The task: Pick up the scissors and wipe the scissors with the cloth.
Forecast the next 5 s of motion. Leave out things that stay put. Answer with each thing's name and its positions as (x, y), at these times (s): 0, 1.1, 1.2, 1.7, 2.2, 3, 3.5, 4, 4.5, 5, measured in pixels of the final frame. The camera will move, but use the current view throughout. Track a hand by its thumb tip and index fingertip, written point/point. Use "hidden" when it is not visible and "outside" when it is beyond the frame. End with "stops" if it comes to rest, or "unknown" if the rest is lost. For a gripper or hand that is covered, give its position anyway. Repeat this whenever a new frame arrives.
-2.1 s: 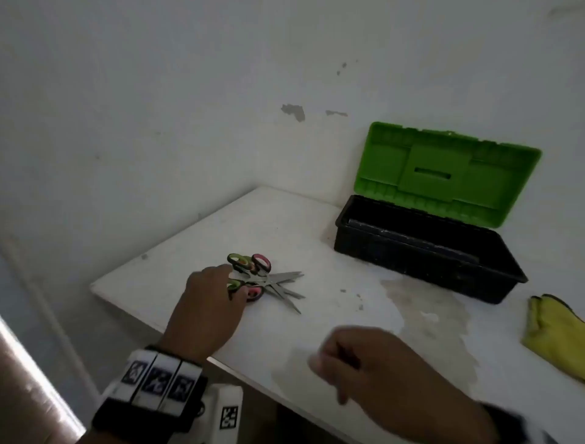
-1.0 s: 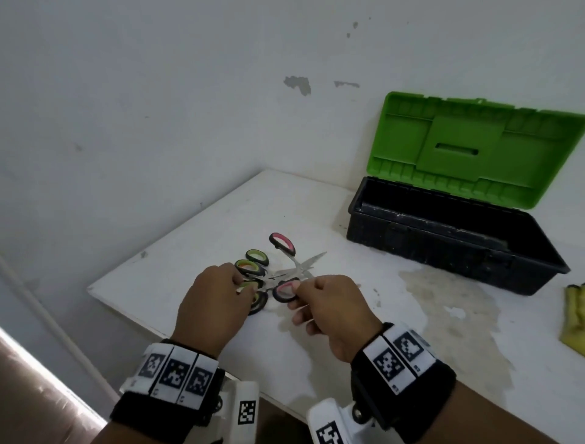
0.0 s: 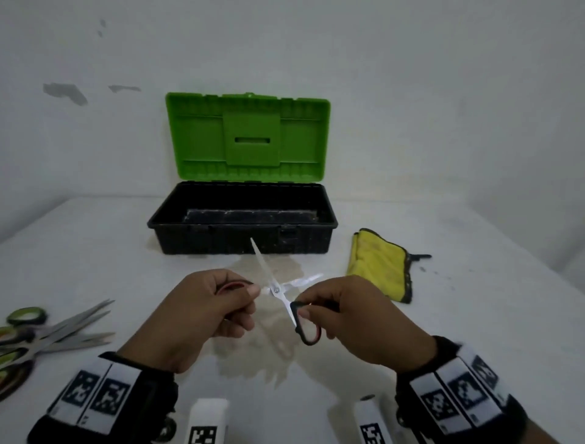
pink and black handled scissors: (277, 290) (337, 237) (334, 233) (301, 224) (281, 221) (271, 236) (270, 239) (265, 240) (262, 242) (259, 240)
yellow and grey cloth: (381, 264) (373, 269) (382, 273) (321, 278) (303, 267) (300, 275) (301, 278) (300, 276) (306, 274) (321, 262)
left hand: (257, 288)/(259, 292) (321, 235)/(321, 246) (319, 232)/(319, 243) (297, 228)/(286, 235) (283, 225)/(261, 234) (275, 240)/(247, 251) (275, 241)/(248, 250) (268, 245)/(244, 253) (263, 248)/(236, 257) (262, 245)/(238, 256)
right hand: (300, 308)/(294, 315) (398, 259)/(408, 265) (404, 241)/(411, 248) (317, 227)/(318, 227) (293, 217)/(299, 221) (291, 223)/(300, 230) (288, 227)/(304, 237) (284, 226)/(302, 239) (296, 215)/(313, 232) (318, 202)/(333, 217)

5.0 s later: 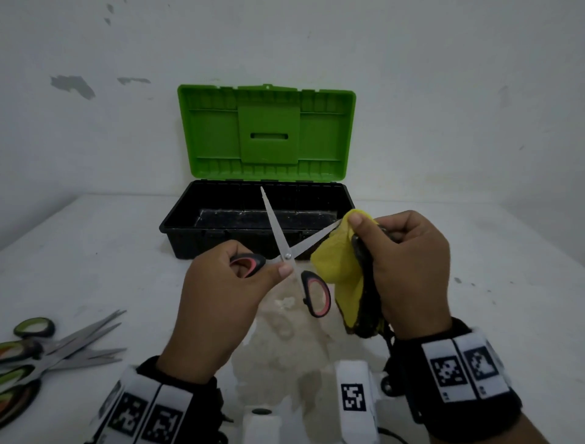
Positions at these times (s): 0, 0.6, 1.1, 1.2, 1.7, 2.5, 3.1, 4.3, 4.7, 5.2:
pink and black handled scissors: (287, 255) (286, 259) (288, 259) (285, 261) (281, 257) (275, 261) (274, 263) (273, 272) (273, 275) (267, 290)
yellow and grey cloth: (347, 273) (321, 292) (332, 284) (325, 286) (327, 287) (320, 292) (320, 292) (363, 309) (368, 342) (393, 263)
left hand: (290, 262)/(263, 273) (291, 266)/(264, 270) (290, 270)/(263, 272) (288, 269)/(261, 271) (286, 264)/(257, 278) (276, 268)/(249, 287) (278, 274)/(242, 290) (269, 270)/(247, 284) (256, 273)/(248, 282) (255, 261)/(254, 274)
right hand: (355, 212)/(372, 230) (306, 238)/(324, 252) (331, 224)/(345, 240) (318, 230)/(334, 245) (317, 238)/(336, 248) (312, 234)/(329, 243) (316, 234)/(332, 248) (384, 224)/(372, 252) (372, 289)/(355, 280) (432, 199)/(416, 205)

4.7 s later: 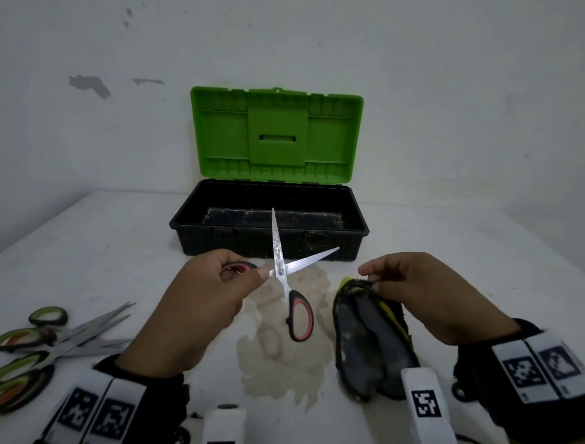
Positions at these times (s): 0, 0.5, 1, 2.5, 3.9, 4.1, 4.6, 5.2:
pink and black handled scissors: (281, 271) (275, 285) (279, 273) (295, 276) (266, 238) (257, 244) (281, 258) (284, 266)
yellow and grey cloth: (370, 339) (397, 263) (330, 318) (327, 303) (305, 348) (318, 347) (328, 294) (331, 301)
left hand: (264, 268)/(256, 276) (264, 255)/(262, 269) (253, 229)/(269, 250) (283, 227)/(294, 247) (226, 223)/(248, 229) (214, 219)/(239, 227) (253, 216)/(268, 239) (263, 222)/(271, 253)
right hand: (375, 288)/(359, 279) (436, 202)/(420, 207) (310, 262)/(306, 259) (311, 224)/(316, 230) (280, 284)/(281, 296) (295, 294)/(305, 300) (295, 249)/(301, 250) (311, 228)/(324, 240)

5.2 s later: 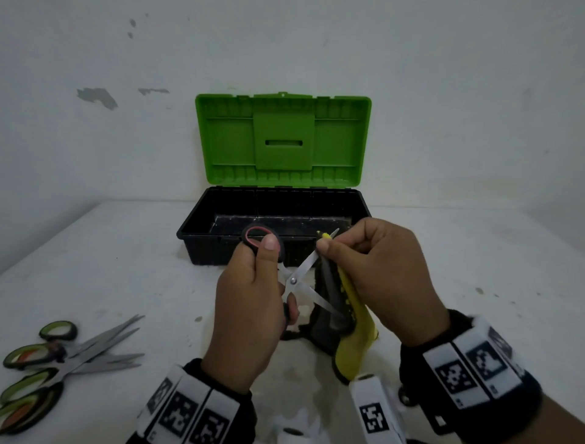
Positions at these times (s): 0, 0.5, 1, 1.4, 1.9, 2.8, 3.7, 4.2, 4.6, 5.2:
pink and black handled scissors: (293, 280) (292, 276) (297, 269) (297, 265) (300, 267) (288, 270) (284, 280) (287, 279) (293, 274) (282, 261)
yellow and grey cloth: (344, 316) (359, 293) (321, 328) (323, 322) (334, 306) (343, 332) (351, 309) (329, 329) (327, 329) (378, 306)
left hand: (270, 234)/(280, 267) (275, 237)/(283, 266) (286, 243)/(291, 255) (291, 248)/(290, 258) (292, 255)/(290, 262) (256, 223)/(269, 255) (256, 232)/(271, 259) (276, 240)/(286, 259) (286, 245)/(291, 255) (281, 263)/(280, 272)
right hand: (321, 239)/(335, 251) (359, 218)/(369, 231) (306, 257)/(315, 267) (306, 247)/(317, 262) (335, 220)/(343, 238) (303, 267)/(311, 269) (341, 231)/(358, 242) (301, 248)/(323, 263) (300, 249)/(323, 265) (391, 233)/(390, 250)

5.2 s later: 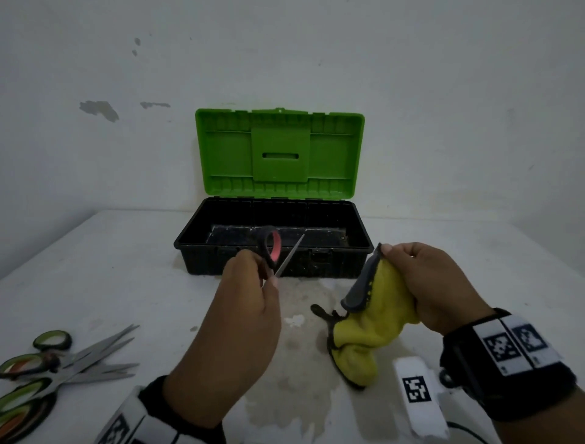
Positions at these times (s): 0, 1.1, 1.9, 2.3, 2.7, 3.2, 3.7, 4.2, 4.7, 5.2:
pink and black handled scissors: (277, 272) (267, 293) (274, 296) (279, 303) (281, 307) (282, 305) (284, 310) (289, 307) (290, 304) (291, 294)
yellow and grey cloth: (370, 316) (348, 335) (332, 334) (319, 349) (319, 347) (325, 344) (336, 324) (330, 336) (343, 317) (361, 298)
left hand: (276, 273)/(275, 282) (268, 300)/(252, 297) (286, 319)/(273, 299) (293, 318)/(272, 317) (301, 316)/(270, 319) (301, 314)/(267, 315) (302, 322)/(270, 325) (304, 311)/(276, 317) (304, 309)/(281, 315) (307, 302)/(276, 309)
right hand: (383, 244)/(382, 261) (349, 271)/(360, 284) (318, 267)/(320, 274) (290, 302)/(291, 296) (299, 287)/(331, 293) (302, 279)/(336, 286) (320, 260)/(357, 268) (300, 277)/(335, 281) (331, 251)/(372, 261) (360, 229)/(394, 242)

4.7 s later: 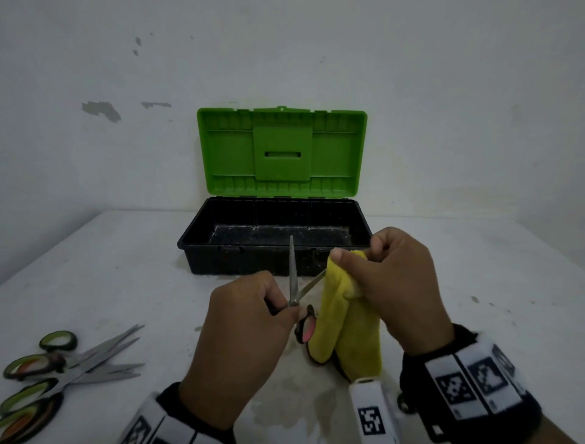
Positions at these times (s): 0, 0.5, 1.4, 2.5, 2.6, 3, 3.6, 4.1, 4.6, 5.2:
pink and black handled scissors: (294, 303) (295, 293) (302, 287) (282, 284) (279, 281) (277, 293) (282, 299) (277, 309) (284, 307) (288, 304)
yellow and grey cloth: (347, 316) (366, 297) (335, 327) (355, 305) (358, 310) (370, 323) (359, 313) (311, 336) (313, 323) (329, 330)
left hand: (308, 308)/(286, 315) (311, 301)/(280, 309) (313, 301)/(288, 298) (282, 294)/(270, 303) (273, 290)/(271, 306) (256, 306)/(267, 301) (269, 282)/(263, 288) (251, 256)/(268, 280) (255, 262)/(273, 266) (262, 258)/(277, 275)
right hand: (335, 249)/(377, 260) (364, 227)/(398, 241) (321, 261)/(361, 263) (364, 228)/(389, 237) (378, 229)/(393, 241) (384, 255)/(386, 245) (350, 266)/(344, 255) (300, 313)/(287, 304) (293, 293)/(295, 287) (309, 273)/(330, 283)

